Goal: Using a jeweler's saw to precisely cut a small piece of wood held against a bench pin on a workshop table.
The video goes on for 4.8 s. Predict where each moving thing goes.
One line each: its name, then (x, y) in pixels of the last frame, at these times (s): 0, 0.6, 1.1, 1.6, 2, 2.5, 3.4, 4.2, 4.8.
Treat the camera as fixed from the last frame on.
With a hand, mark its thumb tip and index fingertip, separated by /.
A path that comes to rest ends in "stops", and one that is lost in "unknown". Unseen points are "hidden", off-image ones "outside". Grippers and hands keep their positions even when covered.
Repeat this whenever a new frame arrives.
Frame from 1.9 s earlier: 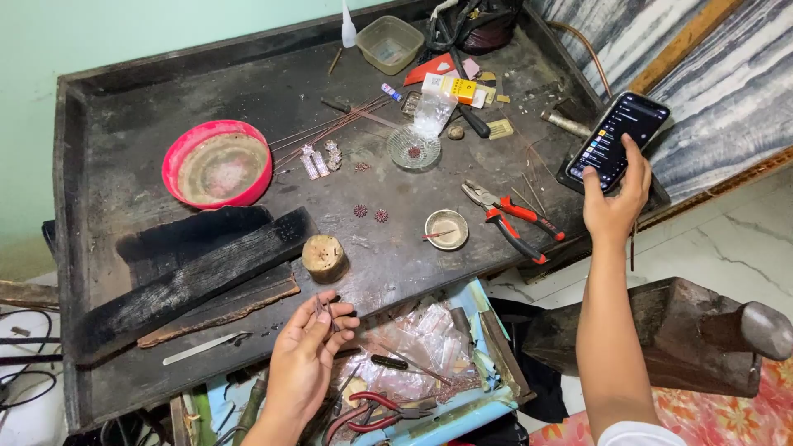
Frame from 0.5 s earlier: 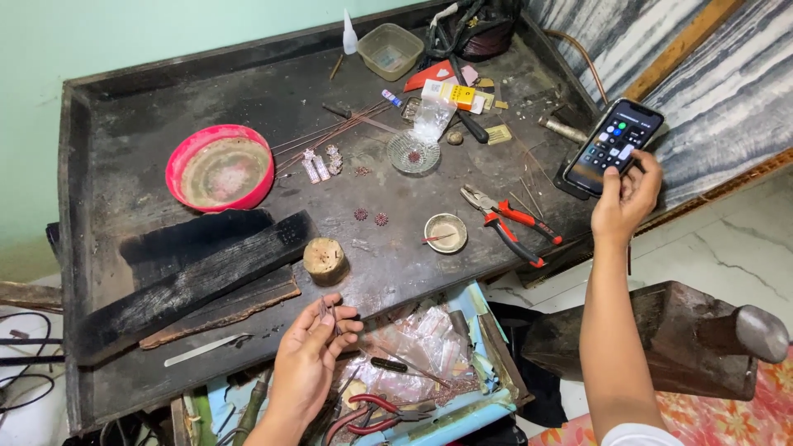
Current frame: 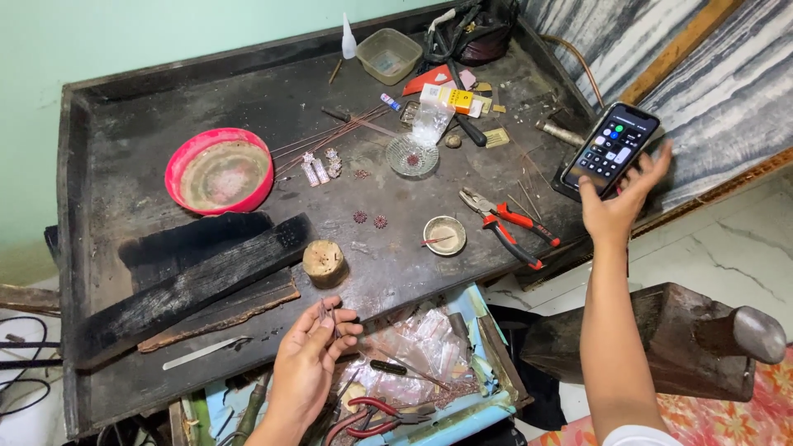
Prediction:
black smartphone: (611, 150) (620, 139) (589, 168) hidden hidden hidden hidden hidden hidden
left hand: (330, 319)/(338, 299) (332, 317)/(340, 300) (313, 317)/(331, 294) (303, 325)/(331, 292) (319, 329)/(332, 289) (331, 322)/(335, 294) (304, 321)/(329, 289) (295, 329)/(321, 283) (282, 327)/(320, 280)
right hand: (587, 174)/(667, 145) (576, 149)/(650, 142) (583, 144)/(601, 158) (329, 357)/(322, 288) (330, 340)/(325, 270) (332, 342)/(312, 283) (331, 346)/(321, 281) (328, 348)/(324, 283) (340, 344)/(330, 281)

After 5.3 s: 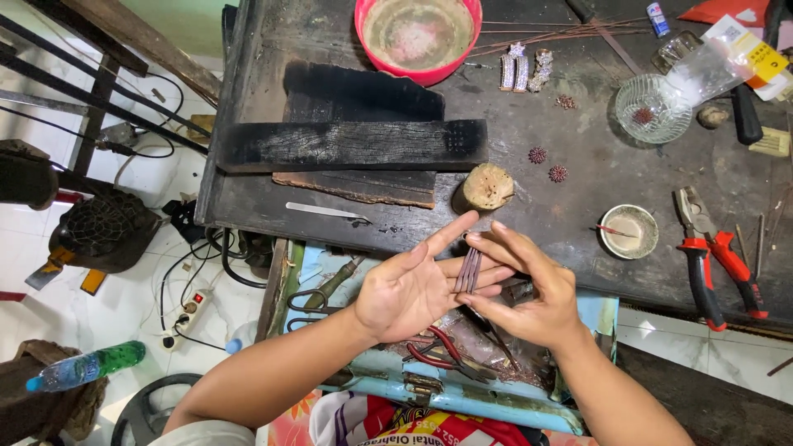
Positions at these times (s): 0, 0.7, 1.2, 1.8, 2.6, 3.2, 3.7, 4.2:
left hand: (421, 246)/(473, 216) (424, 245)/(470, 215) (420, 232)/(460, 211) (415, 230)/(462, 208) stops
right hand: (461, 295)/(492, 232) (460, 291)/(492, 227) (464, 289)/(496, 221) (459, 290)/(498, 214) (465, 291)/(503, 213) (459, 294)/(503, 213) (465, 291)/(502, 217) (459, 293)/(498, 217)

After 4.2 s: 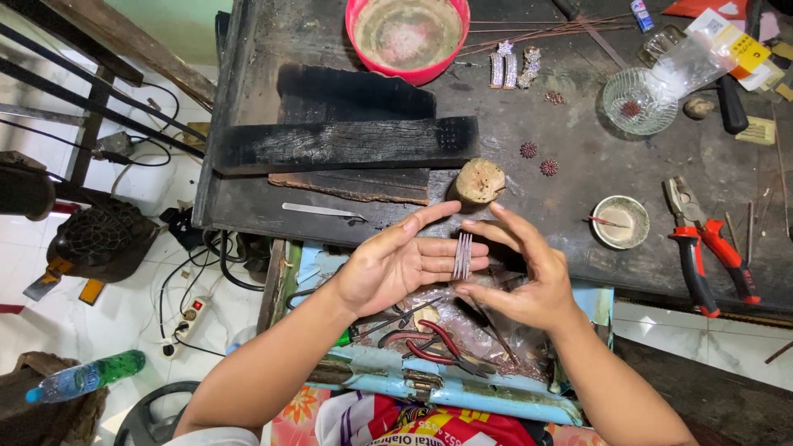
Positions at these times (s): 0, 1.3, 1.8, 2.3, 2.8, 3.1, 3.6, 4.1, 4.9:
bunch of short metal rods: (462, 256) (463, 251) (470, 268) (463, 256) (467, 259) (460, 258) (456, 259) (453, 251) (446, 254)
left hand: (408, 221)/(460, 203) (421, 229)/(453, 203) (426, 243)/(457, 205) (419, 238)/(450, 197) (446, 248)/(454, 247) (457, 258)/(459, 252) (460, 262)/(460, 261) (459, 261)/(457, 259) (449, 256)/(441, 212)
right hand: (455, 284)/(491, 208) (582, 173)/(631, 102) (453, 293)/(468, 239) (454, 281)/(463, 227) (454, 285)/(476, 224) (449, 282)/(471, 223) (443, 287)/(463, 227) (443, 282)/(470, 217) (439, 287)/(469, 209)

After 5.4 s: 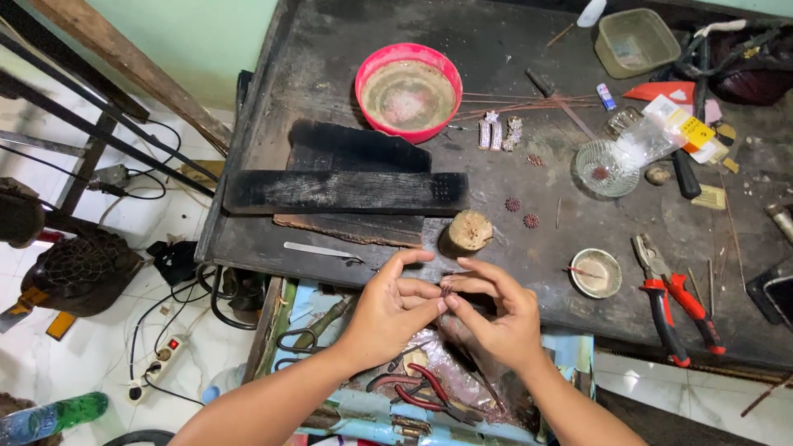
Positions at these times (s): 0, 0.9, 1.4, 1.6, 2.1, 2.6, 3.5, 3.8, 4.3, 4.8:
bunch of short metal rods: (445, 292) (489, 279) (490, 281) stops
jeweler's saw: (322, 323) hidden hidden (347, 311) (336, 312) (346, 315) (349, 160) (362, 147) (348, 135) (268, 122)
long charred wood block: (347, 192) (347, 192) (347, 192) (347, 192) (347, 192) (347, 192) (347, 192) (347, 192) (347, 192) (348, 161)
flat charred wood slab: (356, 171) (356, 171) (356, 171) (356, 171) (356, 171) (356, 171) (356, 171) (356, 171) (356, 171) (358, 144)
steel tweezers: (320, 250) (320, 250) (320, 250) (320, 250) (320, 250) (320, 250) hidden hidden hidden (341, 242)
left hand: (446, 303)/(435, 261) (396, 251)/(395, 233) (392, 285)/(383, 290) (365, 317)/(347, 316) (325, 324)/(324, 320) (332, 337)/(338, 323) (392, 255)/(332, 219) (396, 239)/(338, 210) (383, 225)/(324, 190) (324, 203)/(270, 188)
right hand: (448, 298)/(460, 261) (490, 277)/(487, 265) (487, 277)/(488, 256) (495, 271)/(494, 259) (514, 263)/(508, 248) (514, 273)/(502, 255) (470, 284)/(477, 281) (480, 279)/(486, 276) (490, 278)/(493, 268) (490, 274)/(492, 263)

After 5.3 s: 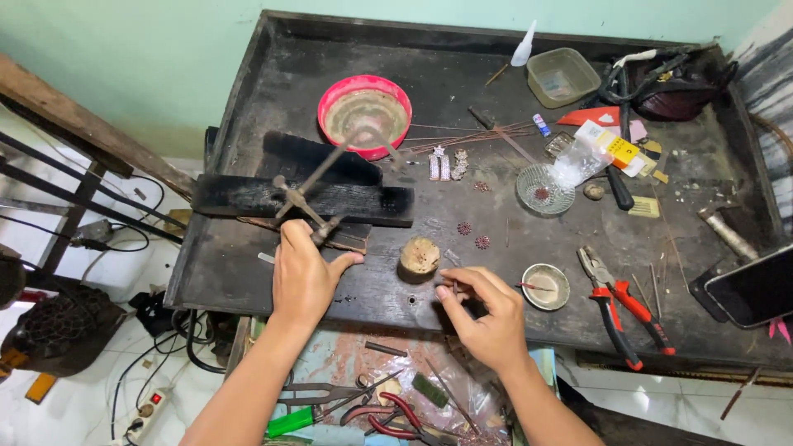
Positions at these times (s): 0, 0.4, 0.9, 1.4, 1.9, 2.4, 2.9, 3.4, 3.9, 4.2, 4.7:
short thin metal rod: (455, 290) (455, 286) (445, 284) (454, 230) (446, 250) (446, 253) (443, 254) (445, 258) (445, 258) (443, 257) (439, 253)
jeweler's saw: (335, 180) (320, 164) (306, 156) (300, 177) (352, 223) (361, 226) (361, 224) (372, 221) (377, 222) stops
left hand: (361, 259)/(309, 238) (353, 260)/(305, 234) (356, 247)/(301, 226) (329, 255)/(308, 240) (358, 297)/(375, 295) (368, 298)/(379, 301) (370, 297)/(381, 302) (377, 296)/(382, 283) stops
right hand: (442, 288)/(443, 277) (443, 287)/(443, 277) (445, 281)/(444, 270) (455, 235)/(454, 226) (457, 251)/(459, 242) (456, 257)/(455, 253) (451, 259)/(449, 256) (441, 260)/(442, 250) (442, 261)/(450, 244) (441, 263)/(449, 249) (443, 258)/(445, 253)

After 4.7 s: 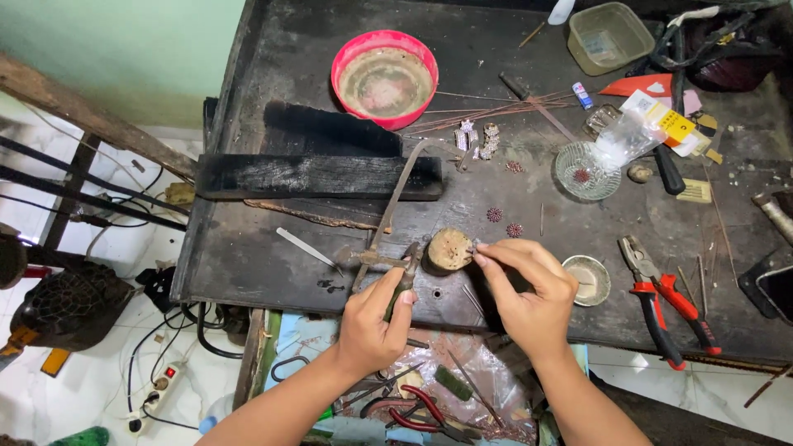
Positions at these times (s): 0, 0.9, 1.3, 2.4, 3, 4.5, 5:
jeweler's saw: (406, 211) (405, 212) (405, 213) (405, 210) (481, 258) (477, 260) (473, 262)
left hand: (405, 295)/(410, 281) (406, 297)/(406, 271) (407, 297)/(405, 270) (405, 296)/(408, 273) (417, 322)/(428, 287) (434, 343)/(440, 302) (432, 348)/(437, 307)
right hand: (480, 256)/(482, 251) (483, 257)/(515, 224) (480, 257)/(511, 222) (478, 259)/(496, 231) (469, 268)/(472, 261) (484, 263)/(474, 258) (483, 262)/(478, 257)

